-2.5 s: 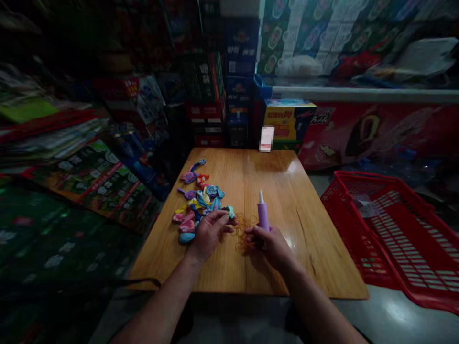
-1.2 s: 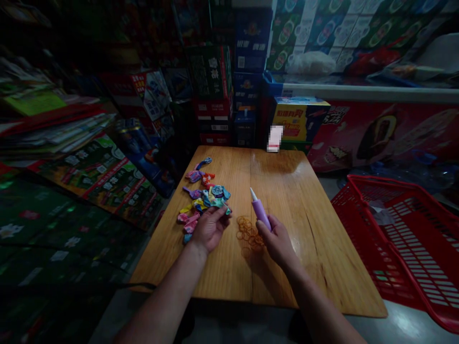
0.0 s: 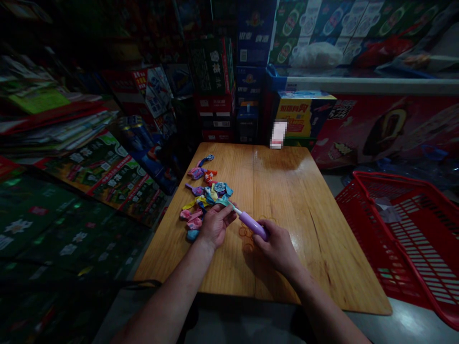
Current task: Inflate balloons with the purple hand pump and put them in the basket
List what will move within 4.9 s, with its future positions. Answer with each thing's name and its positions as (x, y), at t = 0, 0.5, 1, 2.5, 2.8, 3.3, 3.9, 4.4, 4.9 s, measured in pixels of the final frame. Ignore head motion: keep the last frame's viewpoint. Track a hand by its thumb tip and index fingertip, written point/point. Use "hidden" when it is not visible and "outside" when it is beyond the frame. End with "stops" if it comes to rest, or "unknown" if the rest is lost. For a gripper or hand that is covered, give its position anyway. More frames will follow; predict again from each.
purple hand pump: (252, 224) (250, 223) (252, 223) (248, 213) (246, 207) (252, 212) stops
mint green balloon: (223, 201) (225, 201) (227, 204) (222, 201) (218, 198) (212, 206) stops
right hand: (258, 236)/(255, 229) (254, 231)/(251, 238) (257, 235)/(258, 225) (267, 223)/(264, 220) (279, 215)/(280, 218) (277, 216)/(276, 214) (278, 215)/(278, 212) (276, 218)/(275, 213) (274, 218)/(273, 215)

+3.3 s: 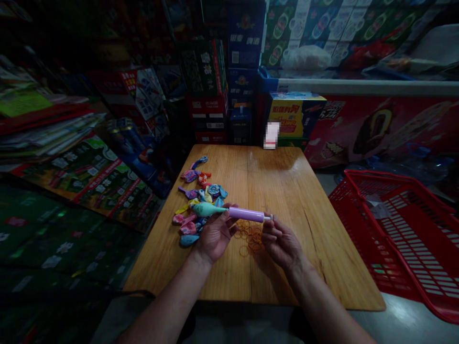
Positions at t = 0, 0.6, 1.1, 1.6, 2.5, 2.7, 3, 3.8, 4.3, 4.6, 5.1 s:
purple hand pump: (246, 214) (248, 213) (247, 214) (246, 214) (241, 214) (240, 214) (232, 208) (244, 216) (243, 215) (231, 209) (232, 208)
mint green balloon: (205, 209) (206, 208) (204, 208) (204, 208) (202, 203) (201, 205) (193, 205) (203, 210) (200, 208) (188, 205) (189, 205)
left hand: (229, 214)/(229, 206) (228, 212)/(229, 203) (228, 213)/(231, 205) (229, 213)/(229, 204) (221, 210)/(223, 206) (224, 211)/(227, 203) (214, 205)/(218, 199) (227, 212)/(230, 206) (227, 212)/(230, 205) (215, 208)/(219, 202) (217, 208)/(220, 201)
right hand: (271, 217)/(270, 215) (272, 216)/(272, 213) (270, 219)/(269, 214) (268, 219)/(267, 216) (266, 220)/(263, 217) (264, 221)/(262, 217) (277, 216)/(276, 212) (267, 222)/(267, 218) (263, 223)/(264, 218) (274, 220)/(275, 214) (278, 218)/(279, 212)

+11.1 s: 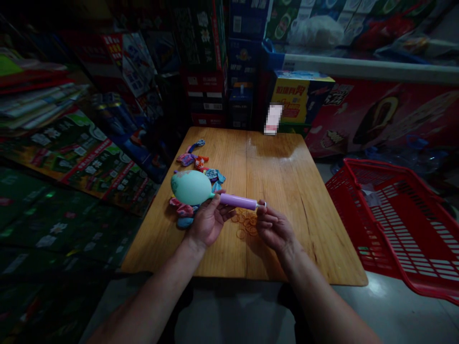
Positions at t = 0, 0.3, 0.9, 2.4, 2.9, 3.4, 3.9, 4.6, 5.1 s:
purple hand pump: (238, 202) (236, 201) (240, 202) (240, 201) (240, 202) (240, 203) (238, 202) (227, 196) (235, 200)
mint green balloon: (191, 187) (188, 191) (193, 191) (195, 187) (191, 193) (193, 189) (191, 185) (178, 185) (185, 188)
left hand: (220, 196)/(224, 191) (217, 196)/(220, 190) (224, 200)/(227, 195) (222, 197)/(225, 193) (224, 199)/(227, 195) (222, 199)/(226, 195) (217, 196)/(222, 192) (210, 193)/(214, 188) (215, 195)/(218, 190)

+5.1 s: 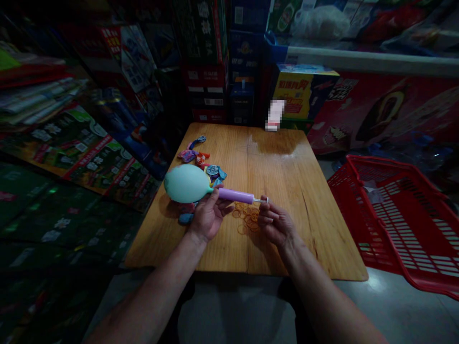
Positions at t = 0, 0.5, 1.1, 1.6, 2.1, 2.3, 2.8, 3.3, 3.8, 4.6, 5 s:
purple hand pump: (236, 196) (238, 198) (239, 199) (240, 200) (237, 199) (232, 194) (229, 192) (227, 190) (225, 191) (238, 198) (237, 199)
mint green balloon: (186, 183) (189, 186) (190, 184) (191, 183) (191, 181) (182, 180) (177, 179) (174, 177) (174, 178) (189, 178) (185, 182)

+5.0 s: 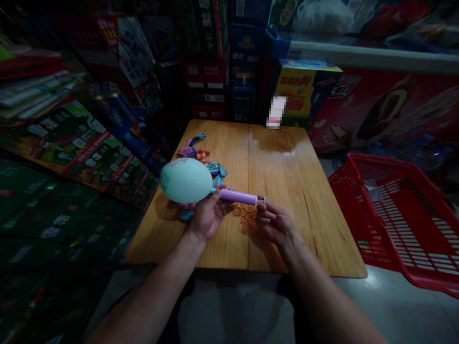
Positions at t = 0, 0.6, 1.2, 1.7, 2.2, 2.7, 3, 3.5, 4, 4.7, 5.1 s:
purple hand pump: (239, 197) (234, 192) (232, 192) (236, 195) (239, 198) (237, 197) (228, 190) (226, 189) (240, 198) (247, 189) (246, 184)
mint green balloon: (186, 180) (181, 174) (178, 178) (183, 177) (188, 181) (183, 180) (174, 172) (169, 176) (188, 179) (169, 177) (177, 177)
left hand: (222, 192)/(225, 188) (213, 187)/(217, 183) (213, 189)/(217, 184) (215, 189)/(220, 184) (219, 192)/(224, 188) (217, 191)/(221, 186) (210, 186)/(214, 182) (210, 186)/(214, 182) (223, 192)/(226, 189) (205, 185)/(209, 183) (208, 189)/(212, 187)
right hand: (262, 202)/(261, 199) (272, 199)/(271, 196) (271, 200)/(271, 196) (268, 201)/(267, 197) (265, 202)/(263, 199) (266, 202)/(266, 198) (275, 198)/(274, 194) (278, 198)/(276, 194) (265, 196)/(257, 199) (257, 193)/(258, 189) (256, 194)/(256, 189)

